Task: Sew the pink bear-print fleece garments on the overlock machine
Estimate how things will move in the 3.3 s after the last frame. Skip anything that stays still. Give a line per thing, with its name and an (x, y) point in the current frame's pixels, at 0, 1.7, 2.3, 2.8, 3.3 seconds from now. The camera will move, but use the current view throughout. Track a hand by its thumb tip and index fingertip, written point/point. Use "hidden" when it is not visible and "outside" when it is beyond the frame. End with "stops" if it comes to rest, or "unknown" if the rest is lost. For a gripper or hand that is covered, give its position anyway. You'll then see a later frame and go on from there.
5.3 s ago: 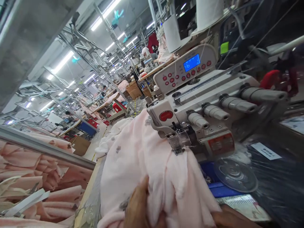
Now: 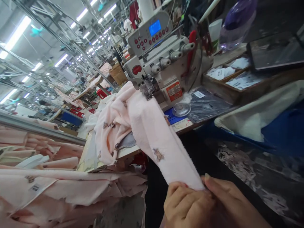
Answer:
pink bear-print fleece garment: (143, 130) (128, 102) (113, 94) (118, 102) (117, 103)
left hand: (211, 204)/(216, 207) (153, 115)/(154, 109) (140, 90)/(142, 91) (140, 120)/(138, 111) (130, 116)/(134, 111)
right hand: (198, 180)/(205, 204) (159, 115)/(159, 119) unknown

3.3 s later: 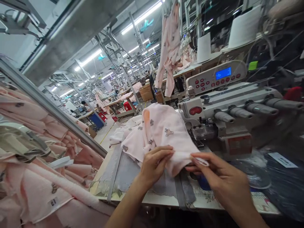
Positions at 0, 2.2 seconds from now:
pink bear-print fleece garment: (159, 136) (166, 139)
left hand: (172, 157)/(179, 153) (192, 143)/(187, 145)
right hand: (193, 157)/(189, 157) (214, 199)/(204, 200)

